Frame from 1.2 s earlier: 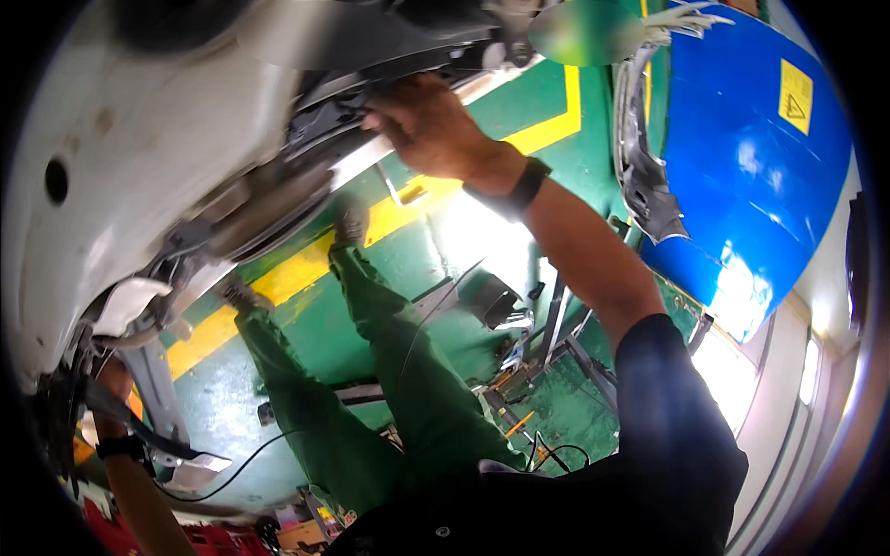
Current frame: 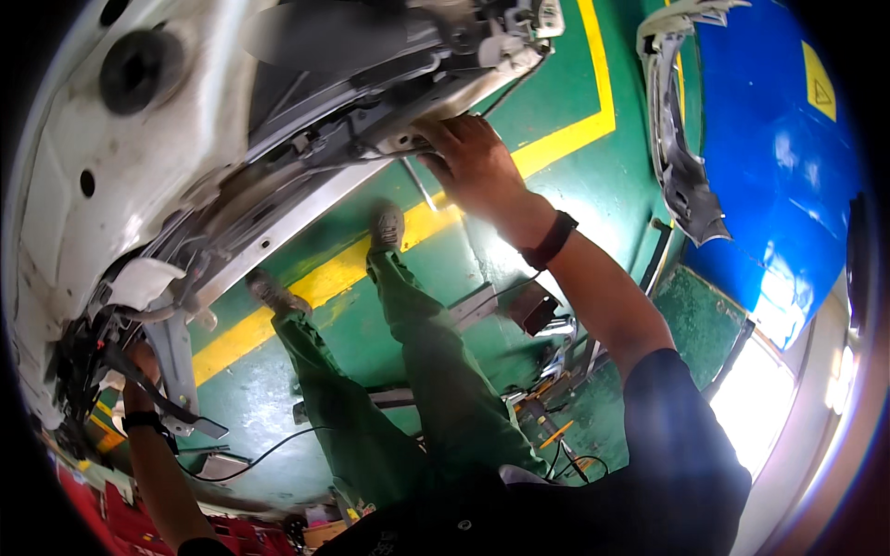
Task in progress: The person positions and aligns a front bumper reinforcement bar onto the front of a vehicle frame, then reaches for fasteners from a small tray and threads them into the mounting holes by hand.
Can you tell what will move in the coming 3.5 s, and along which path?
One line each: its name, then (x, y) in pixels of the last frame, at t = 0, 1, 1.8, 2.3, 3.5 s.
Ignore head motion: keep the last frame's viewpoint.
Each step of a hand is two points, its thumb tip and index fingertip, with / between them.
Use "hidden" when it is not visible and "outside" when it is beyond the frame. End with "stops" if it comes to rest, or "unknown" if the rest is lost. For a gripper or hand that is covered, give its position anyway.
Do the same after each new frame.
L-shaped metal socket wrench: (416, 181) hidden (446, 188) (467, 169) (550, 195)
black wiring harness cable: (406, 152) hidden (344, 138) (460, 138) (489, 129)
right hand: (431, 153)/(419, 134) (376, 132)/(369, 120) (362, 145)/(359, 136) (468, 147)/(469, 130) (493, 138)/(500, 123)

